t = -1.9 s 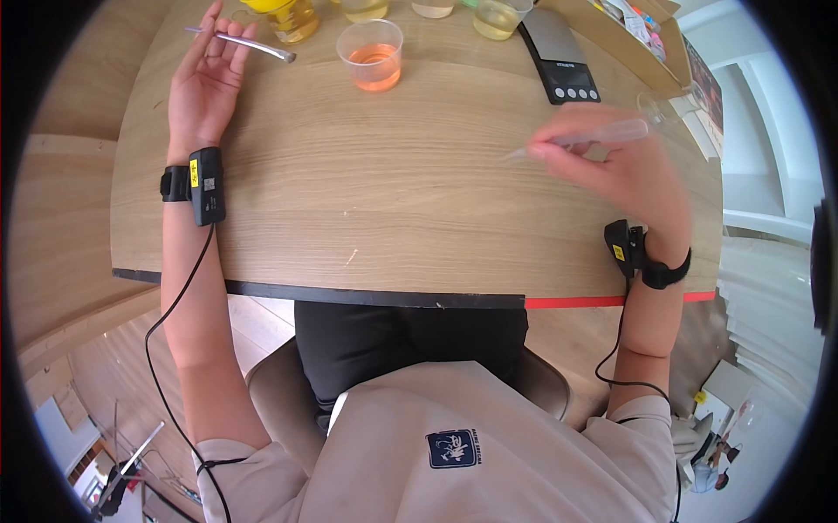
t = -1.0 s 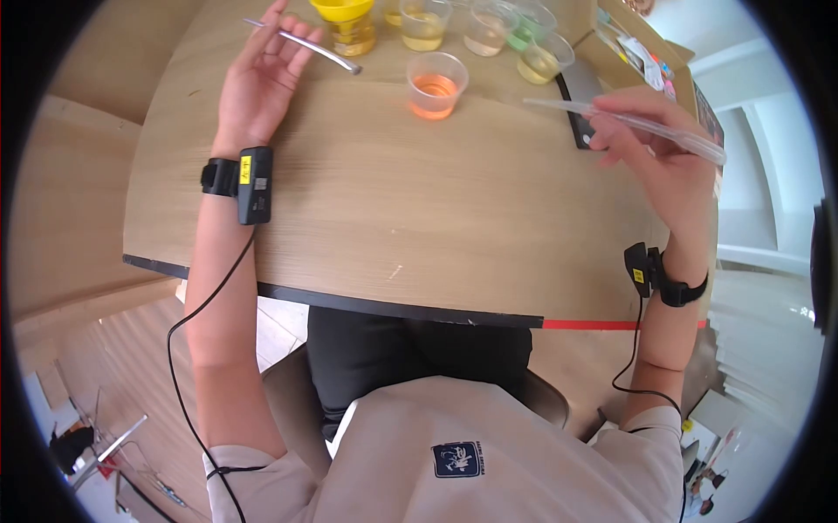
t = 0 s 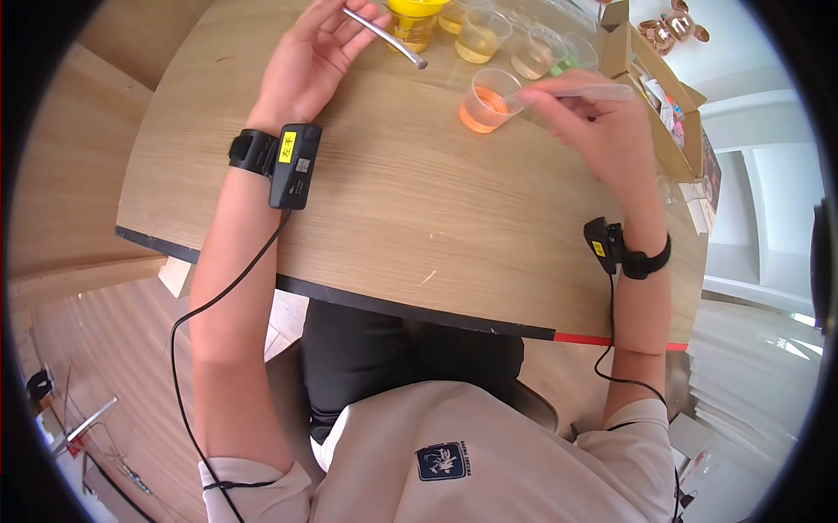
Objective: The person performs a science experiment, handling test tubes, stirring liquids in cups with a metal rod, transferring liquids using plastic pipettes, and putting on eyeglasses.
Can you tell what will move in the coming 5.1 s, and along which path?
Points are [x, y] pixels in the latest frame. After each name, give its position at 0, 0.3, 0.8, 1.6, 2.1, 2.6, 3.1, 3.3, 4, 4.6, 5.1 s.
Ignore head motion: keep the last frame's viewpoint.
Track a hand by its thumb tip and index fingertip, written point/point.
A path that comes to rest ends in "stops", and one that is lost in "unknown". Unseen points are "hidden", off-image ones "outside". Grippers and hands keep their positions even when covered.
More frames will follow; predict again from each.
clear plastic pipette: [570, 93] [664, 95] [622, 163] [585, 95] [595, 93] [643, 209] [620, 211] [613, 213] [612, 223] stops
thin metal stirring rod: [384, 35] [382, 35] [362, 28] [367, 28] [366, 26] [375, 31] [373, 31] [368, 30] [358, 28] [367, 31] [385, 47]
right hand: [533, 101]/[534, 92] [636, 91]/[631, 83] [604, 184]/[607, 182] [553, 103]/[548, 96] [571, 98]/[570, 87] [616, 209]/[608, 190] [580, 214]/[581, 209] stops

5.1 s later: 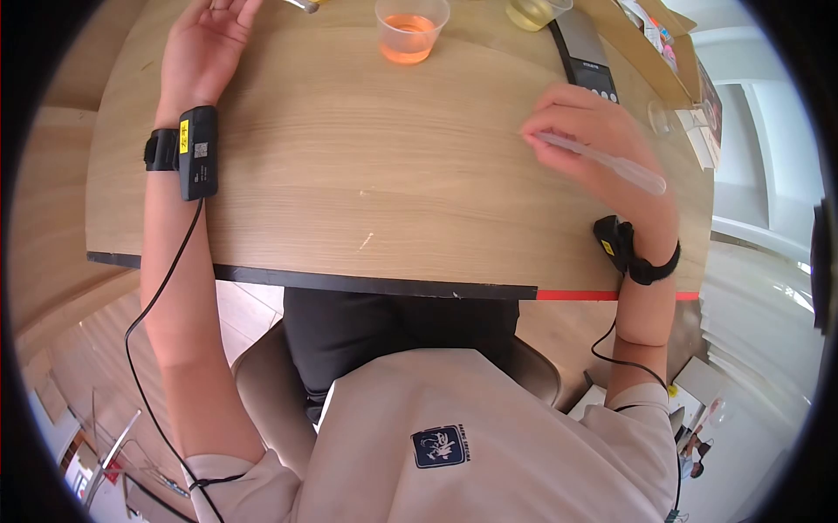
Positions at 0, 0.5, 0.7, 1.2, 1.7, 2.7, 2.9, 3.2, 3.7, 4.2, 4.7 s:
clear plastic pipette: [593, 156] [587, 157] [588, 156] [600, 154] [608, 156] [648, 157] [639, 155] [645, 171] [646, 166] [641, 175] [647, 179]
thin metal stirring rod: [291, 1] [301, 8] [293, 5] outside outside outside outside outside stops
right hand: [544, 143]/[550, 135] [537, 148]/[544, 140] [537, 144]/[545, 137] [546, 144]/[551, 138] [556, 148]/[561, 142] [610, 164]/[608, 157] [608, 162]/[609, 159] [609, 163]/[607, 153] [600, 163]/[604, 159] [593, 177]/[597, 175] [602, 179]/[607, 176]

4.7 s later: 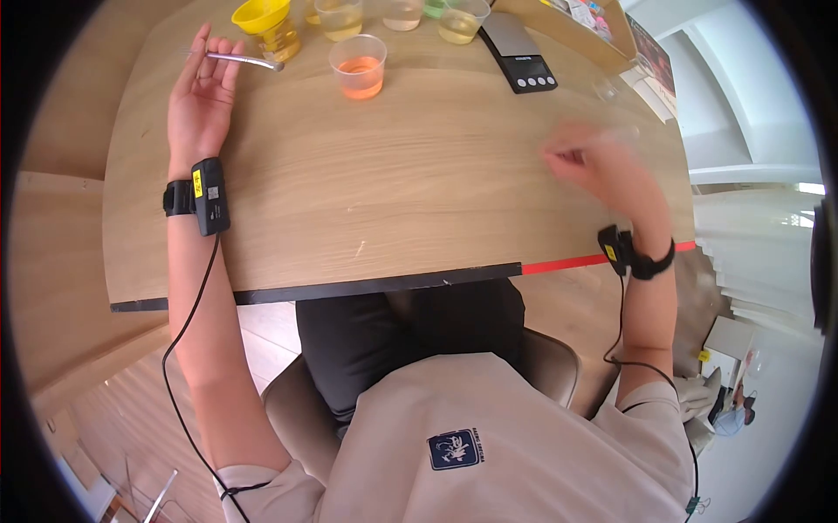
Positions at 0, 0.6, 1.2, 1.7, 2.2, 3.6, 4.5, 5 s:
clear plastic pipette: [592, 140] [589, 128] [599, 146] [599, 148] [597, 132] [524, 118] [534, 290] [493, 306]
thin metal stirring rod: [237, 58] [231, 58] [228, 60] [231, 59] [235, 60] [241, 56] [298, 99] [298, 99]
left hand: [197, 49]/[212, 31] [196, 54]/[209, 32] [198, 52]/[210, 32] [197, 54]/[208, 33] [196, 53]/[209, 33] [196, 49]/[210, 32] [233, 98]/[203, 81] [494, 303]/[496, 283]
right hand: [551, 152]/[556, 149] [554, 148]/[558, 143] [561, 167]/[560, 165] [558, 155]/[559, 152] [554, 146]/[558, 143] [501, 137]/[507, 135] [532, 332]/[534, 320] [501, 349]/[514, 329]

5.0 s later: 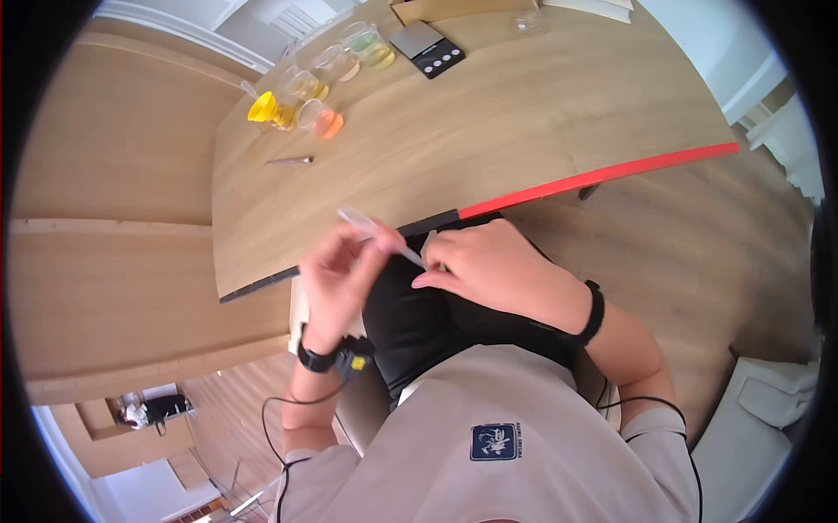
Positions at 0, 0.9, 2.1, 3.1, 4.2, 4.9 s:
clear plastic pipette: [390, 243] [338, 124] [331, 141] [355, 111] [360, 99] [349, 105]
left hand: [370, 235]/[374, 222] [340, 126]/[335, 117] [339, 141]/[330, 132] [351, 112]/[343, 110] [363, 100]/[355, 101] [350, 106]/[347, 100]
right hand: [429, 289]/[451, 273] [473, 302]/[490, 296] [479, 294]/[497, 289] stops

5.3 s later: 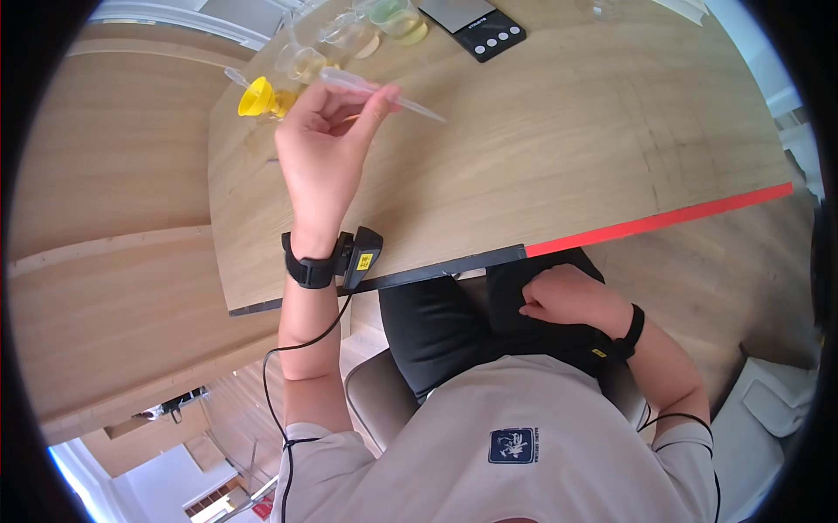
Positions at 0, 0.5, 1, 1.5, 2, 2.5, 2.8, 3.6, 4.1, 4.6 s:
clear plastic pipette: [384, 94] [401, 100] [381, 101] [382, 92] [396, 107] [404, 95] [377, 93] [384, 86] [385, 85] [437, 61]
left hand: [387, 94]/[377, 93] [405, 102]/[392, 98] [392, 106]/[379, 105] [389, 94]/[374, 95] [405, 111]/[391, 111] [413, 100]/[398, 100] [385, 90]/[370, 93] [394, 87]/[379, 88] [402, 86]/[388, 93] [443, 58]/[429, 64]

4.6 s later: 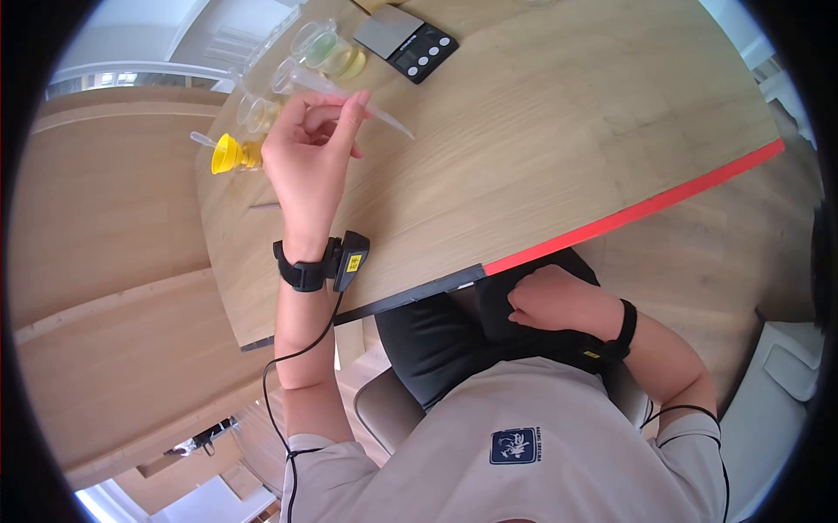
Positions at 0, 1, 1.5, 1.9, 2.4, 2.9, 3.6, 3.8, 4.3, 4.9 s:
clear plastic pipette: [356, 102] [333, 84] [339, 117] [333, 98] [340, 86] [368, 79] [359, 80] [367, 74] [359, 74] [362, 69]
left hand: [360, 98]/[351, 106] [348, 83]/[344, 85] [340, 113]/[334, 115] [335, 101]/[332, 101] [348, 88]/[340, 89] [376, 82]/[364, 81] [367, 81]/[356, 81] [376, 78]/[365, 75] [369, 74]/[359, 77] [382, 75]/[367, 79]

